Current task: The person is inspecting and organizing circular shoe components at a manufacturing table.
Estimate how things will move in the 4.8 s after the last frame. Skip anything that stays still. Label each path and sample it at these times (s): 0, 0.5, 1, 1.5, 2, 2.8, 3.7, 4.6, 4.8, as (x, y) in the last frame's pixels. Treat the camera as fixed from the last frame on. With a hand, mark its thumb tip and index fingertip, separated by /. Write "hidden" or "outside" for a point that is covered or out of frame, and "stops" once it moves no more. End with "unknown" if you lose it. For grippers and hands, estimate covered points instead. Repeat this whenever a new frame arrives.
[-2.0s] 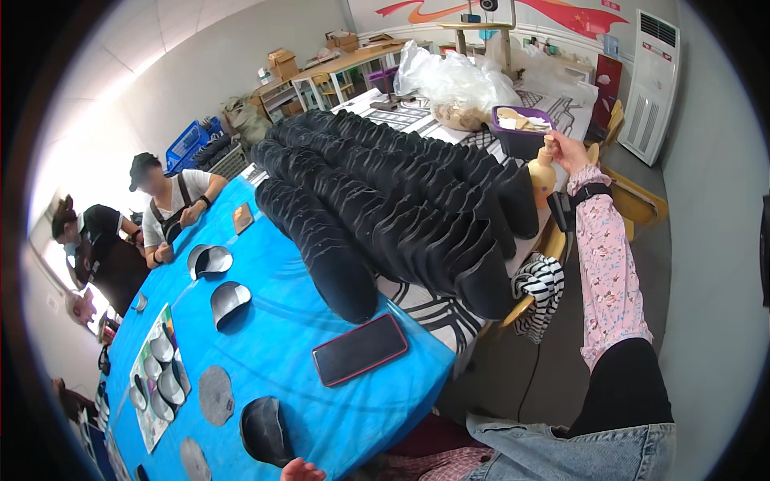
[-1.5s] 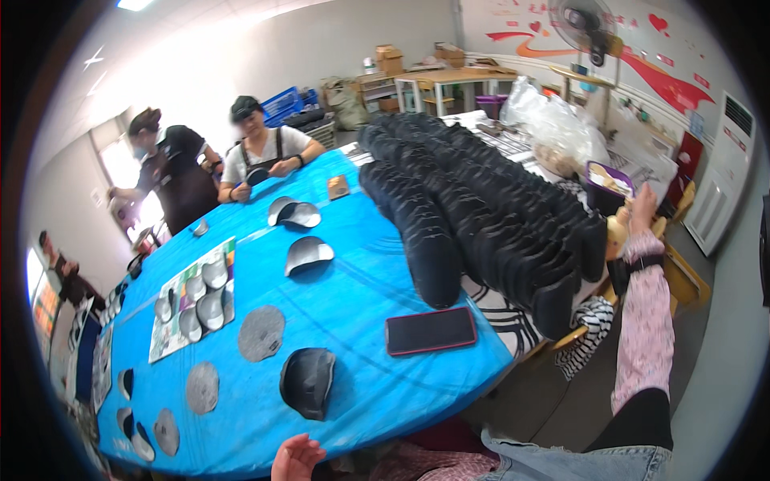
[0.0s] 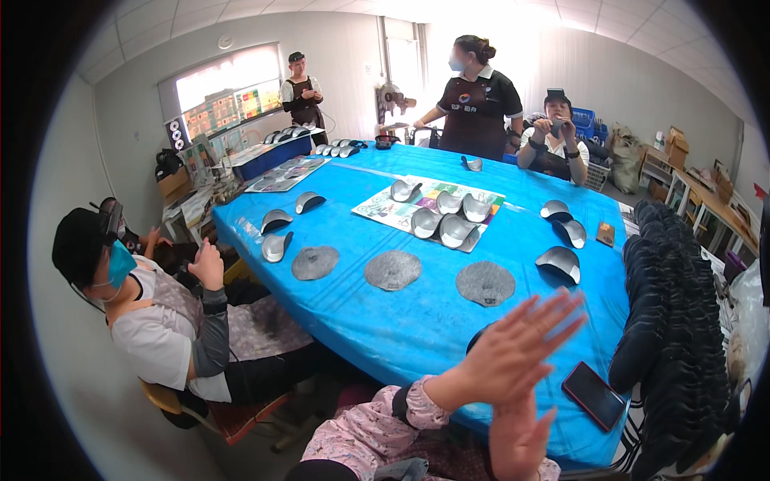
left hand: (556, 379)/(581, 322) (502, 389)/(540, 297) (567, 480)/(622, 432) outside/(601, 419) (528, 459)/(589, 432) (548, 479)/(577, 476) (558, 463)/(603, 407) (493, 342)/(478, 292) (499, 381)/(473, 312)
right hand: (565, 404)/(531, 352) (470, 479)/(506, 407) (615, 400)/(568, 338) (631, 449)/(647, 363) (551, 399)/(521, 371) (578, 402)/(522, 376) (606, 433)/(602, 339) (448, 453)/(448, 424) (473, 432)/(477, 412)

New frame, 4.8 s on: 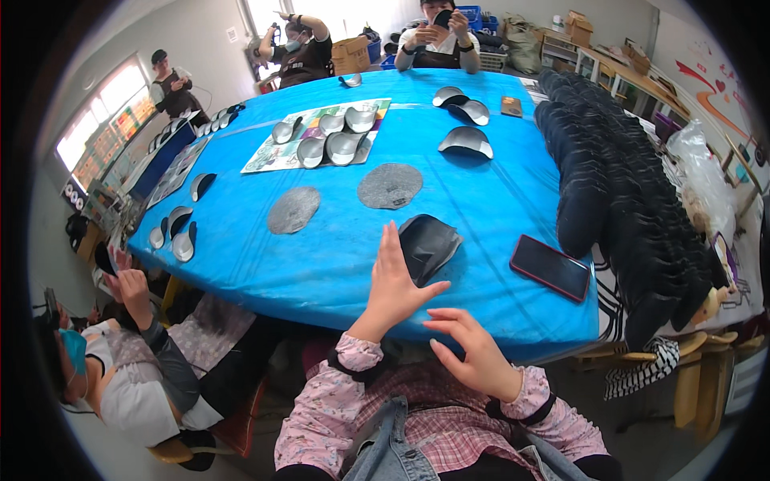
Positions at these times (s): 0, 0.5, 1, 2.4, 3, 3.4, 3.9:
black curved shoe piece: (428, 248) (443, 255) (472, 271) (479, 288) (467, 291) stops
left hand: (445, 282)/(389, 220) (434, 265)/(401, 236) (422, 268)/(398, 231) (475, 285)/(449, 210) (457, 277)/(449, 258) (459, 284)/(452, 253) (461, 275)/(451, 249)
right hand: (435, 346)/(430, 324) (449, 285)/(474, 258) (503, 284)/(496, 267) (487, 300)/(496, 269) (472, 290)/(491, 269) (471, 297)/(485, 268) (475, 305)/(485, 274)

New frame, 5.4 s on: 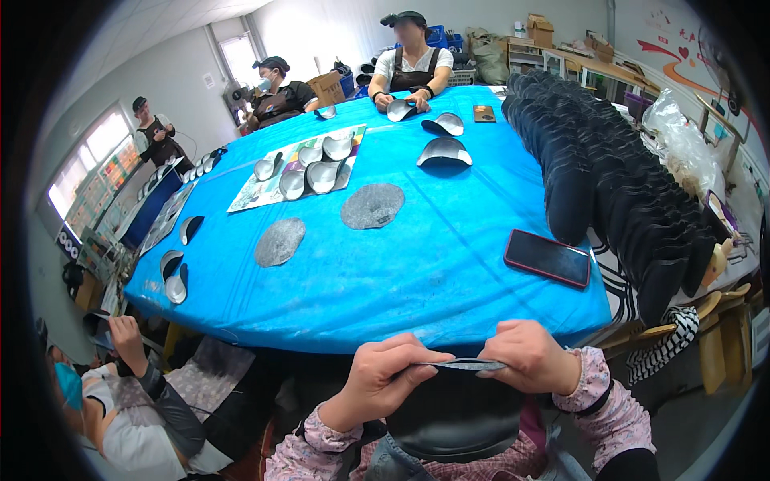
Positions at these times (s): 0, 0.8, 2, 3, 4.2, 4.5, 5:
black curved shoe piece: (455, 406) (444, 430) (464, 411) (463, 421) (476, 414) (483, 413) (391, 298)
left hand: (434, 366)/(446, 351) (412, 393)/(424, 408) (426, 403)/(432, 419) (425, 379)/(465, 386) (461, 363)/(496, 379) (467, 364)/(495, 371) (321, 324)/(369, 283)
right hand: (477, 376)/(478, 359) (483, 398)/(488, 421) (497, 375)/(511, 373) (471, 368)/(486, 393) (498, 358)/(502, 349) (502, 350)/(501, 338) (399, 407)/(397, 340)

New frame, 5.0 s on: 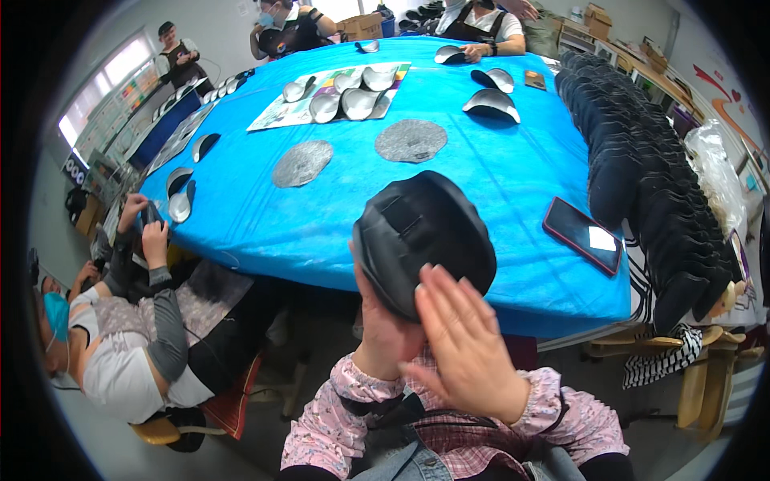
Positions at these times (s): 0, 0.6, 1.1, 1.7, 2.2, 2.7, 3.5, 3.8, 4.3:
black curved shoe piece: (423, 244) (429, 255) (420, 262) (445, 276) (457, 292) (454, 310) (463, 330) (449, 307) (445, 346)
left hand: (336, 261)/(401, 223) (363, 269)/(419, 238) (342, 261)/(401, 231) (428, 256)/(401, 175) (434, 248)/(414, 252) (449, 266)/(439, 257) (446, 285)/(448, 271) (425, 274)/(425, 261) (421, 287)/(451, 299)
right hand: (409, 367)/(423, 292) (405, 365)/(446, 249) (447, 355)/(472, 277) (473, 284)/(472, 274) (507, 262)/(488, 267) (490, 276)/(487, 268) (493, 281)/(502, 278) (485, 289)/(489, 299) (492, 296)/(500, 321)

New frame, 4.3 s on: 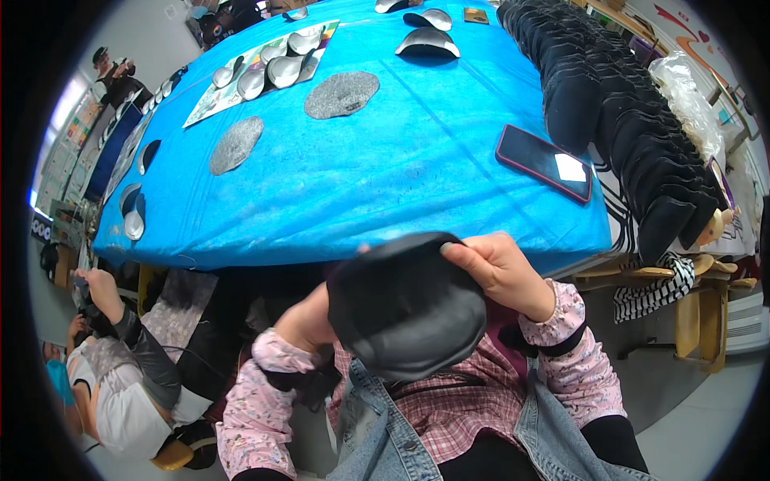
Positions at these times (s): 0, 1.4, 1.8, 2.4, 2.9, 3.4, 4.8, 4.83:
black curved shoe piece: (407, 305) (595, 106) (566, 115) (574, 117) stops
smartphone in red case: (544, 164) (544, 164) (544, 164) (544, 164) (609, 205) (730, 249) (725, 240) (725, 240)
left hand: (369, 245)/(407, 251) (388, 248)/(419, 245) (410, 264)/(432, 266) (396, 281)/(419, 276) (415, 256)/(431, 252) (426, 232)/(433, 218) (410, 212)/(414, 213) (411, 212)/(415, 213)
right hand: (448, 240)/(466, 267) (596, 171)/(603, 120) (554, 126)/(600, 94) (549, 160)/(581, 143) (594, 241)/(636, 200) (722, 257)/(734, 270) (687, 248)/(689, 240) (680, 240)/(686, 231)

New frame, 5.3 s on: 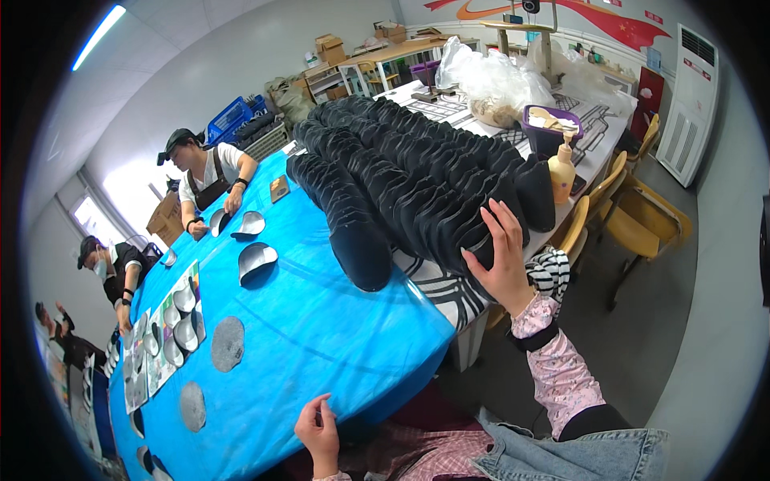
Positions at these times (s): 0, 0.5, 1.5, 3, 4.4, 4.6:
left hand: (322, 399)/(326, 395) (328, 398)/(332, 394) (342, 396)/(344, 390) (344, 399)/(346, 392) (259, 342)/(254, 330) (264, 307)/(258, 296)
right hand: (470, 247)/(487, 207) (475, 245)/(488, 207) (485, 236)/(490, 203) (505, 217)/(510, 194) (397, 345)/(389, 321) (402, 348)/(394, 327)

